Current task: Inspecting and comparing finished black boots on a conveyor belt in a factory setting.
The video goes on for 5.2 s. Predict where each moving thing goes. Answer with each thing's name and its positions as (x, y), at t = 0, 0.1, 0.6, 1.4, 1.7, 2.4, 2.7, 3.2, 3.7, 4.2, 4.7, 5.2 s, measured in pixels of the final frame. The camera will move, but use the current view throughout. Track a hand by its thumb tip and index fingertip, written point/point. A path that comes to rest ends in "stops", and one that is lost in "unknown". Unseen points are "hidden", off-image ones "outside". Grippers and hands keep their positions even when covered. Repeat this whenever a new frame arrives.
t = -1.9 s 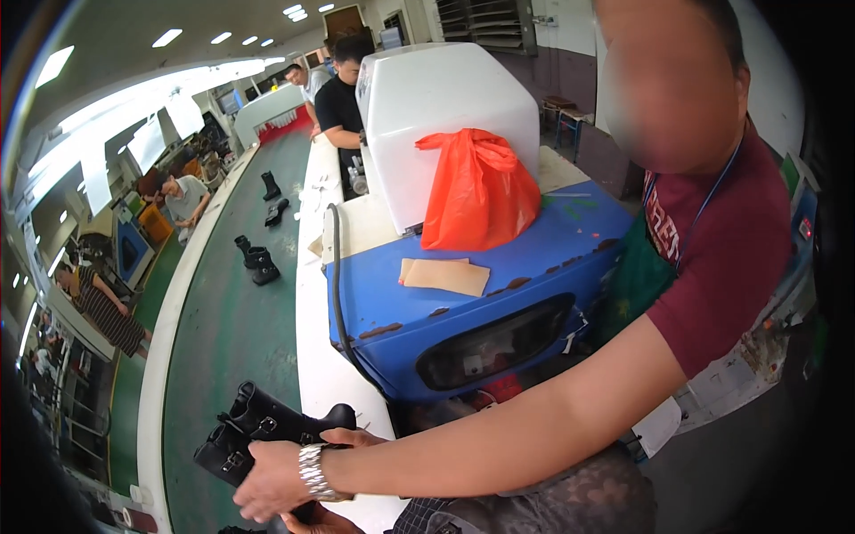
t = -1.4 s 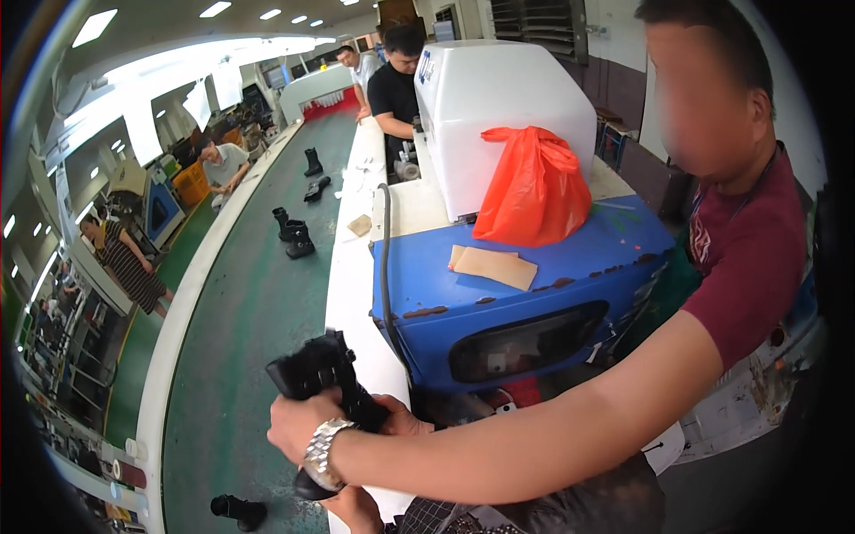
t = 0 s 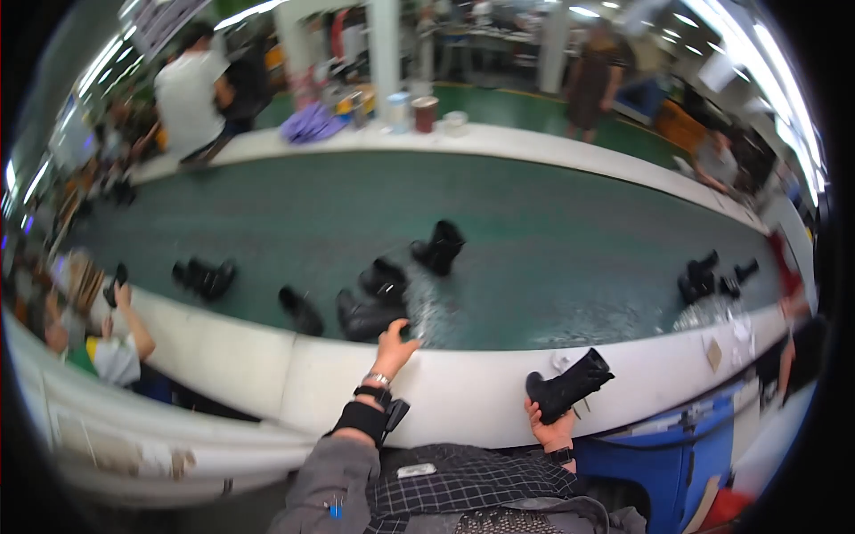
black buckled boot: (568, 384) (566, 387) (560, 383) (560, 403) (570, 398) (561, 408) stops
black buckled boot: (383, 279) (383, 279) (383, 279) (383, 279) (383, 279) (383, 279) (383, 279) (383, 279) (383, 279) (383, 279) (350, 274) (399, 297)
black buckled boot: (438, 248) (438, 248) (438, 248) (438, 248) (438, 248) (438, 248) (438, 248) (438, 248) (438, 248) (438, 248) (405, 244) (467, 310)
black buckled boot: (370, 318) (365, 314) (343, 308) (312, 300) (313, 291) (308, 299) stops
left hand: (414, 342)/(401, 323) (411, 335)/(401, 312) (400, 291)/(384, 290) (300, 293)/(297, 295) (308, 280)/(302, 281) (430, 277)/(438, 269) outside/(561, 525) (541, 492)/(547, 485) outside (403, 294)/(387, 275) (372, 292)/(357, 280) (374, 296)/(367, 299)
right hand: (562, 395)/(533, 392) (558, 399)/(532, 393) (545, 389)/(530, 385) (545, 419)/(524, 418) (545, 417)/(530, 421) (485, 430)/(475, 437) (478, 427)/(473, 432) (436, 409)/(433, 414) (415, 383)/(411, 388) (424, 332)/(427, 326) (417, 259)/(425, 248) (487, 311)/(491, 323)

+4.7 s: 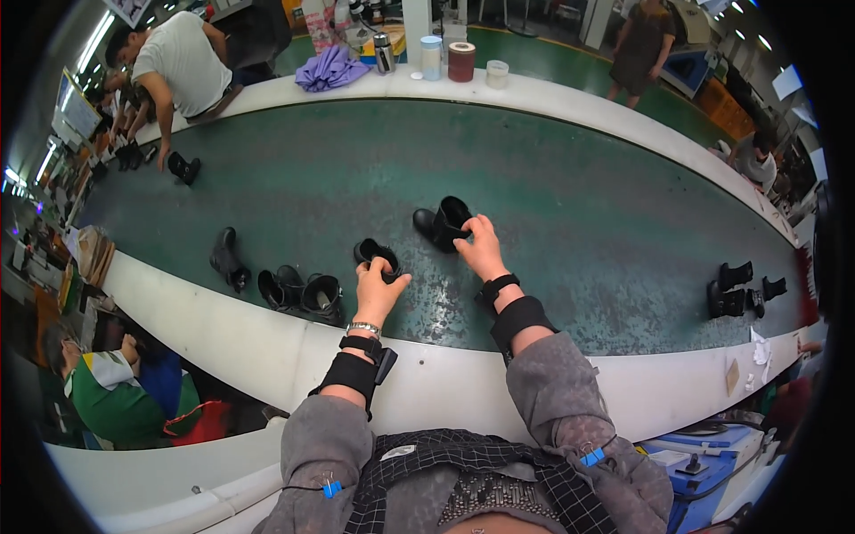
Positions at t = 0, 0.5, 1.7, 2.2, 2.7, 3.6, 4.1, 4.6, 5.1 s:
black buckled boot: (377, 258) (425, 294) (456, 383) (426, 367) (424, 385) (419, 390) (416, 394) (453, 397) (416, 379)
black buckled boot: (444, 223) (504, 315) (501, 403) (522, 380) (535, 393) (534, 393) (548, 409) (521, 412) (462, 398)
left hand: (402, 278)/(385, 263) (404, 293)/(396, 297) (460, 424)/(466, 390) (455, 391)/(457, 382) (445, 420)/(462, 397) unknown
right hand: (457, 242)/(467, 229) (534, 322)/(536, 336) (507, 462)/(532, 404) (509, 402)/(526, 384) (535, 421)/(516, 401) (528, 424)/(516, 405) (521, 435)/(544, 399) (509, 419)/(552, 412) (528, 402)/(528, 392)

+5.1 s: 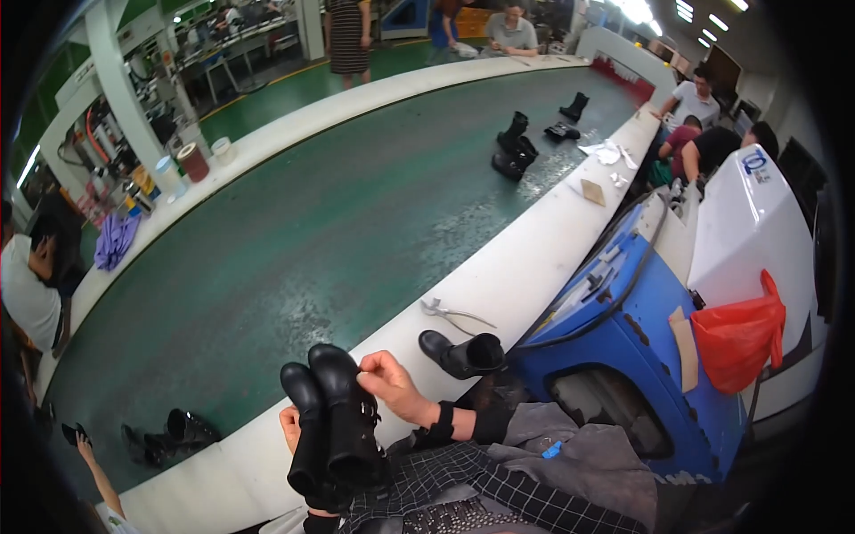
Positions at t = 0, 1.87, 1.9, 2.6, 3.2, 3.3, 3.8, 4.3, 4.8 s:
black buckled boot: (307, 427) (276, 384) (276, 384) (275, 385) (276, 384) (288, 399) (323, 392) (324, 392) (309, 389)
black buckled boot: (347, 414) (333, 347) (333, 347) (332, 348) (331, 351) (337, 371) (357, 399) (344, 407) (340, 407)
left hand: (300, 414)/(307, 409) (284, 416)/(289, 411) (284, 416)/(289, 411) (286, 418)/(290, 410) (289, 424)/(290, 405) (293, 429)/(294, 403) (322, 404)/(313, 385) (354, 421)/(318, 390) (330, 422)/(307, 405)
right hand: (362, 379)/(361, 371) (363, 371)/(350, 371) (363, 371)/(350, 371) (363, 371)/(349, 372) (369, 375)/(346, 377) (370, 375)/(343, 381) (349, 382)/(341, 391) (344, 388)/(332, 400) (342, 392)/(335, 402)

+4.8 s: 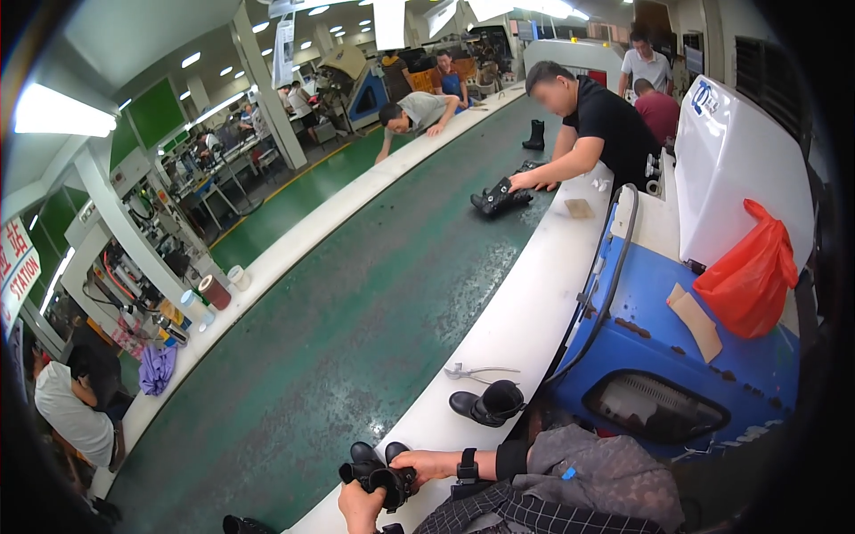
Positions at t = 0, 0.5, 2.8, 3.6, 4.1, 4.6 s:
black buckled boot: (361, 467) (308, 471) (261, 506) stops
black buckled boot: (394, 478) (342, 466) (276, 491) stops
left hand: (386, 491)/(363, 482) (308, 479)/(305, 481) (382, 447)/(370, 433) stops
right hand: (391, 464)/(388, 474) (432, 454)/(431, 461) (463, 449)/(460, 450) stops

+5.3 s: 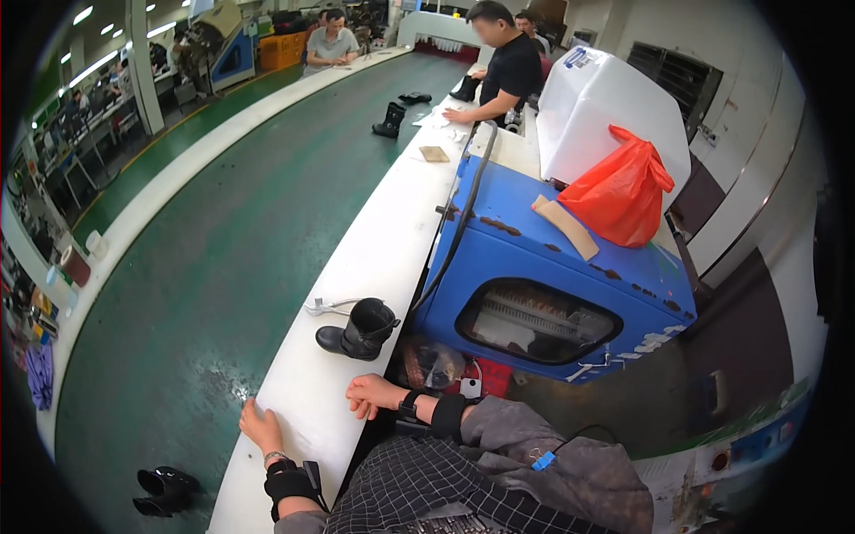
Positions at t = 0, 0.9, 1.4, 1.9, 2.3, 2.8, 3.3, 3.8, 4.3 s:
left hand: (266, 414)/(250, 401) (267, 417)/(252, 403) (267, 417)/(251, 403) (260, 416)/(250, 406) (241, 421)/(230, 426) (241, 421)/(225, 430) (240, 426)/(225, 436) (238, 424)/(229, 436) (241, 418)/(228, 435)

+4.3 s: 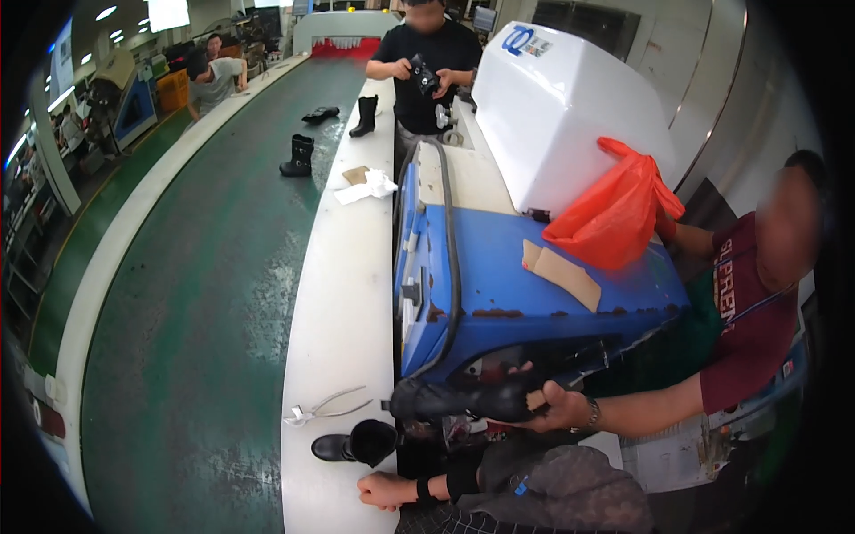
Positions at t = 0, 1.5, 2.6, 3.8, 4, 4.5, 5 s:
black buckled boot: (357, 443) (357, 443) (357, 443) (357, 443) (360, 446) (374, 515) outside
black buckled boot: (468, 398) (361, 382) (297, 470) outside outside outside outside
left hand: outside (427, 500)/(342, 445) outside outside outside outside outside
right hand: (363, 496)/(372, 499) (458, 389)/(420, 401) outside/(343, 520) (398, 459)/(388, 429) (376, 448)/(361, 419) (375, 486)/(353, 485) outside

